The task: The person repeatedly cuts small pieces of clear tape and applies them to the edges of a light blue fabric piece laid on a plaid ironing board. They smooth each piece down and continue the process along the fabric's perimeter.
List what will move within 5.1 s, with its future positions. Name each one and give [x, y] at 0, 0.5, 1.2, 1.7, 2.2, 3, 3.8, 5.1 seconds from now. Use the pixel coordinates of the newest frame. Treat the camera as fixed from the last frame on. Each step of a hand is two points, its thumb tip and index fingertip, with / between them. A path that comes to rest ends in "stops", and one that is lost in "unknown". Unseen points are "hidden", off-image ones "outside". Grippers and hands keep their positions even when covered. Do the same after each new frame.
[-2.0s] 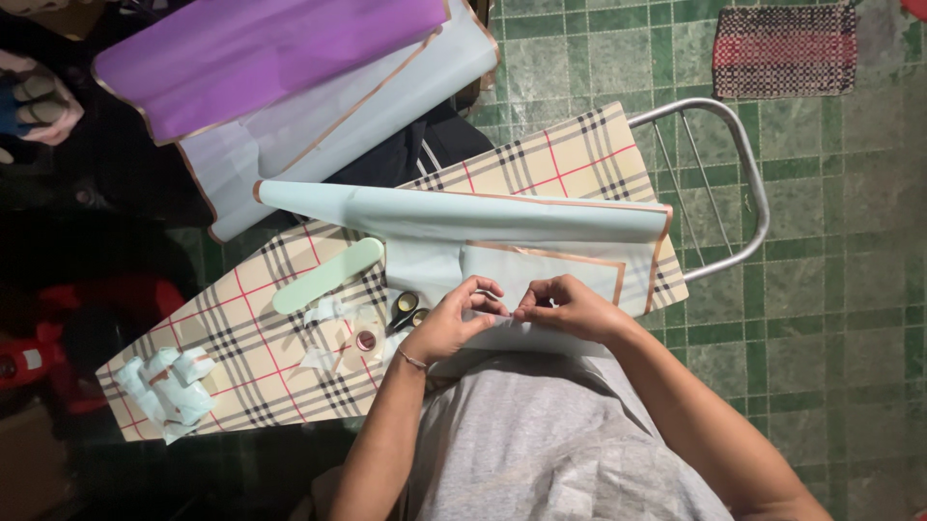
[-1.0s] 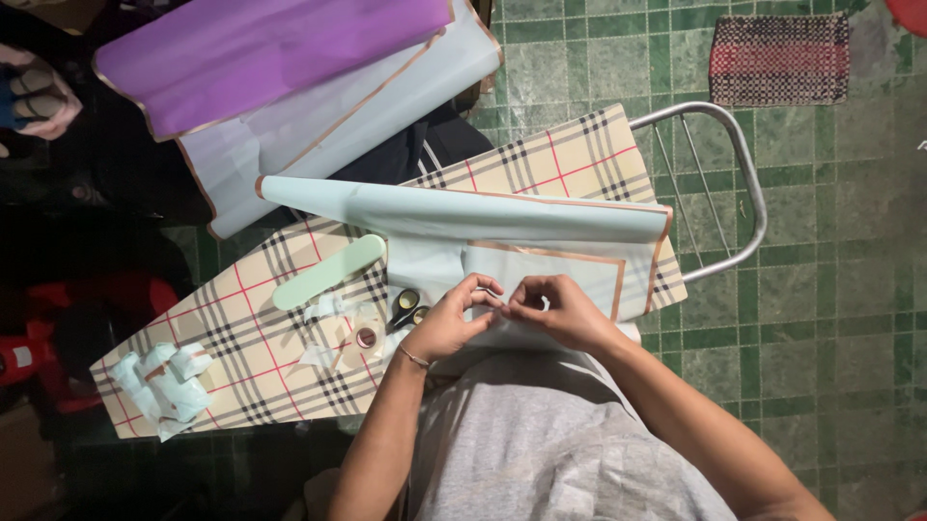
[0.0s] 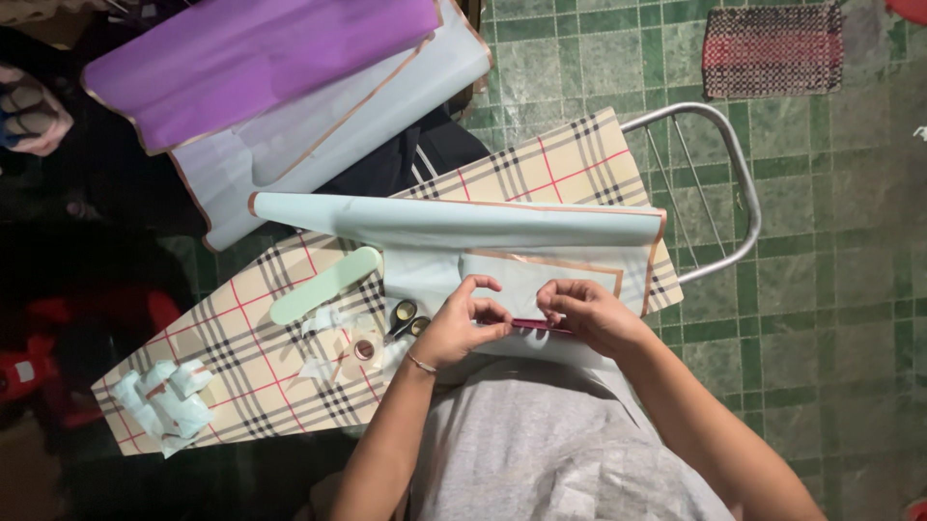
left hand: [510, 330]/[501, 290] [497, 325]/[494, 298] [495, 319]/[491, 297] [494, 318]/[488, 297] [495, 324]/[489, 299] [507, 332]/[502, 328] [498, 324]/[478, 308] [507, 330]/[501, 318]
right hand: [546, 299]/[543, 305] [518, 324]/[521, 332] [511, 326]/[515, 325] [511, 327]/[513, 314] [508, 329]/[515, 322] [513, 323]/[516, 317] stops

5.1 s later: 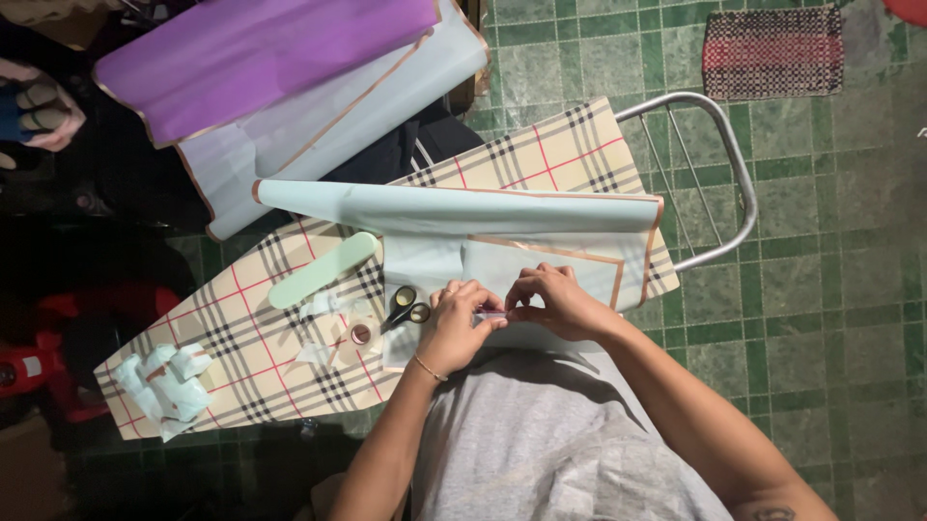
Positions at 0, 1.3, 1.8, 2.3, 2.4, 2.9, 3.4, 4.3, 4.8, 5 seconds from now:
small light blue wrapping sheet: [542, 281] [557, 292] [560, 291] [567, 277] [568, 276] [574, 266] [569, 262] [553, 266] [549, 276] [552, 283]
left hand: [504, 325]/[497, 313] [529, 294]/[539, 267] [523, 285]/[543, 275] [544, 279]/[549, 269] [550, 276]/[545, 275] [553, 320]/[554, 286] [552, 317]/[541, 290] [561, 322]/[550, 267] [566, 330]/[551, 266] [545, 337]/[527, 278]
right hand: [512, 319]/[512, 313] [551, 263]/[558, 255] [556, 250]/[556, 243] [554, 236]/[556, 228] [550, 232]/[554, 224] [561, 225]/[559, 219] [556, 226]/[560, 219] [502, 222]/[496, 214] [484, 227]/[480, 195] [470, 237]/[465, 216]

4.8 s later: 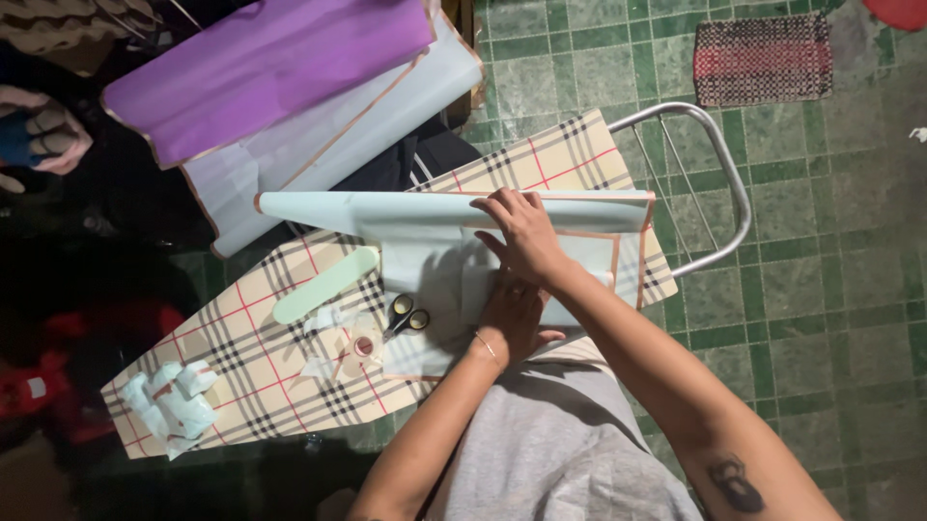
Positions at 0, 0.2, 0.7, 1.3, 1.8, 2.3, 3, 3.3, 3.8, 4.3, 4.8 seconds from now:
black-handled scissors: [404, 317] [404, 317] [404, 317] [404, 317] [404, 317] [404, 317] [419, 331] [429, 327] [447, 342] stops
roll of clear tape: [364, 346] [364, 346] [370, 350] [387, 353] [402, 355] [388, 366] [383, 367] [381, 366] [373, 369] [381, 373] [381, 377]
left hand: [563, 338]/[548, 275] [543, 345]/[524, 286] [384, 367]/[372, 354] [396, 377]/[376, 369] [404, 377]/[380, 370] [407, 369]/[389, 348] [397, 374]/[378, 329] [393, 370]/[369, 325] [383, 370]/[354, 325] [394, 374]/[367, 326] [394, 377]/[367, 326]
right hand: [481, 236]/[477, 205] [467, 247]/[462, 225] [416, 330]/[409, 327] [406, 341]/[407, 338] [409, 331]/[410, 332] [403, 321]/[403, 315] [431, 327]/[417, 311] [438, 327]/[435, 319] [462, 362]/[469, 339] [458, 361]/[469, 344] [456, 356]/[469, 346]

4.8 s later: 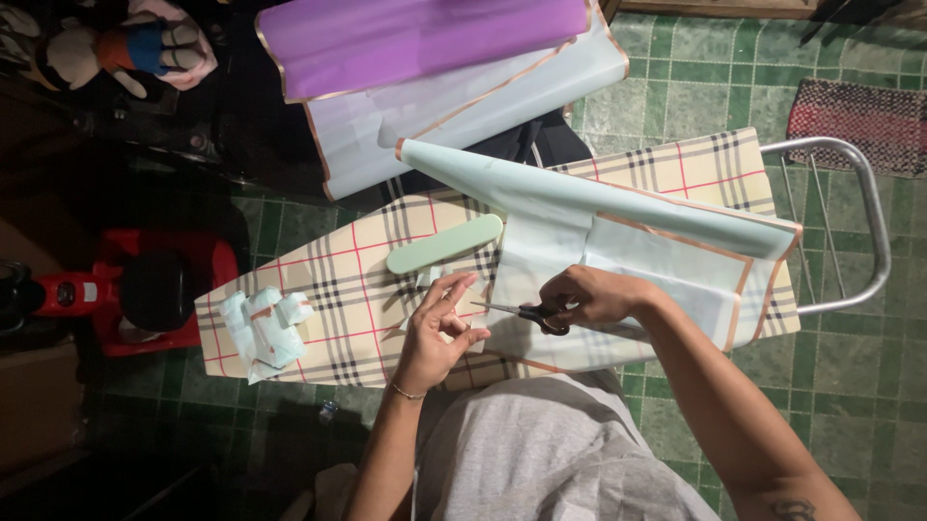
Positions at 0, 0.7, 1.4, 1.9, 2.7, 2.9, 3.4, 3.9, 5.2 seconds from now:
small light blue wrapping sheet: [666, 281] [666, 281] [666, 281] [666, 281] [653, 267] [662, 267] [668, 279] [666, 283] [660, 279]
black-handled scissors: [536, 313] [515, 289] [518, 280] stops
roll of clear tape: [461, 334] [463, 307] [450, 306] stops
left hand: [487, 332]/[476, 276] [485, 306]/[463, 255] [560, 312]/[573, 253] [625, 262]/[629, 232] [634, 248]/[640, 238] [640, 253]/[638, 254] [634, 287]/[639, 283] [631, 298]/[635, 295] [626, 315]/[638, 290]
right hand: [550, 326]/[562, 320] [525, 292]/[529, 287] [576, 282]/[584, 271] [655, 288]/[661, 287] [658, 293]/[651, 290] [672, 292]/[664, 289] [688, 317]/[669, 308] [657, 346]/[644, 320] [654, 303]/[655, 292]

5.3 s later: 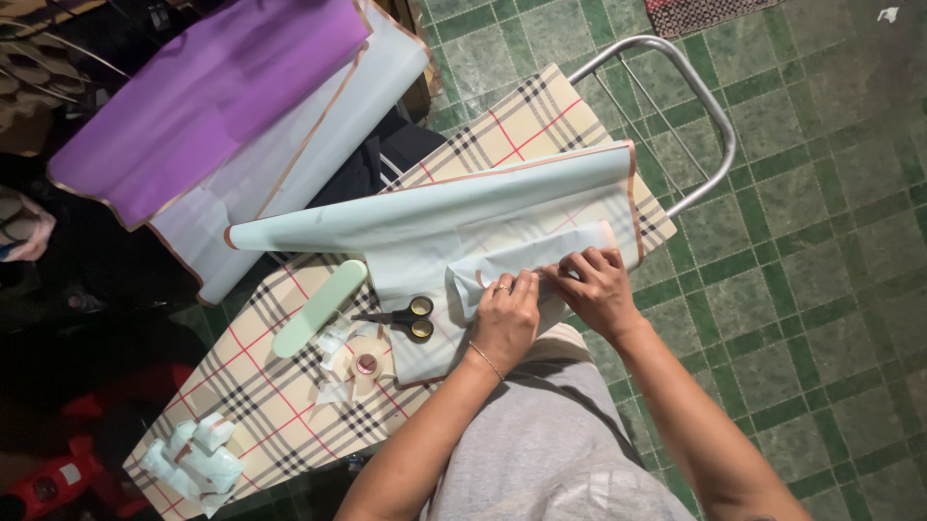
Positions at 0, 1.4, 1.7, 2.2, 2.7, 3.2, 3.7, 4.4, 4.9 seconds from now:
small light blue wrapping sheet: [530, 265] [520, 276] [525, 288] stops
black-handled scissors: [404, 318] [404, 318] [404, 318] [404, 318] [404, 318] [404, 318] [404, 318] [402, 331] [431, 315]
roll of clear tape: [366, 363] [366, 363] [376, 351] [378, 354] [398, 368] [403, 376] [402, 360] [388, 389] [366, 387]
left hand: [530, 302]/[532, 272] [493, 322]/[494, 303] [383, 370]/[378, 360] [387, 375]/[373, 370] [394, 403]/[376, 393] [410, 410]/[385, 403] [417, 377]/[384, 378] [420, 386]/[379, 342] [394, 385]/[347, 345]
right hand: [552, 279]/[545, 267] [519, 315]/[505, 288] [449, 345]/[436, 337] [423, 350]/[408, 342] [414, 355]/[386, 344] [403, 358]/[408, 354] [397, 341]/[402, 335] [409, 322]/[407, 299] [446, 328]/[457, 308]

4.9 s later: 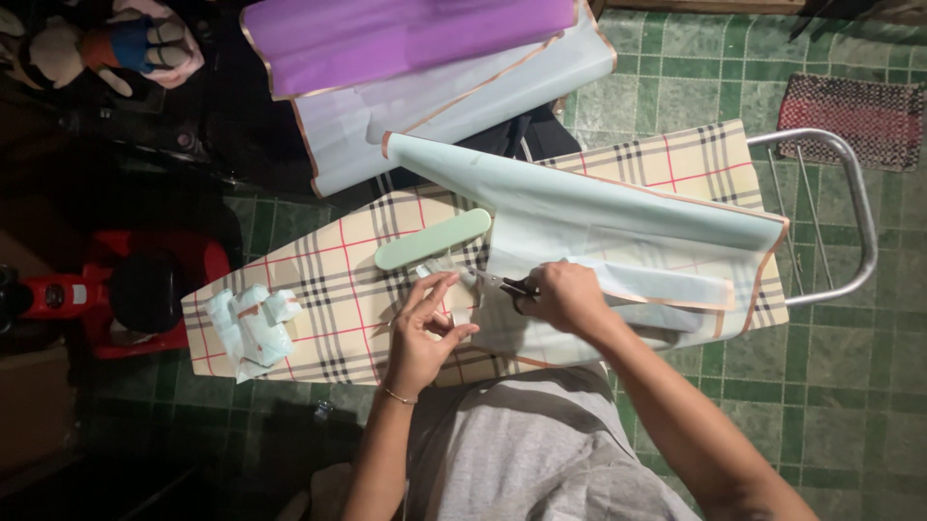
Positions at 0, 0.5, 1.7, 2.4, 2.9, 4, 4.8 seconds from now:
black-handled scissors: [514, 288] [521, 324] [517, 327] [513, 277] stops
roll of clear tape: [443, 321] [435, 322] [453, 303] stops
left hand: [475, 329]/[457, 272] [470, 337]/[462, 280] [476, 309]/[443, 243] [499, 319]/[481, 252] [557, 300]/[562, 249] [585, 305]/[595, 292] [589, 301]/[603, 287]
right hand: [523, 306]/[538, 293] [542, 345]/[543, 334] [532, 341]/[551, 330] [516, 252]/[504, 262] [647, 268]/[654, 270] [620, 292]/[622, 283] [615, 292]/[622, 285]

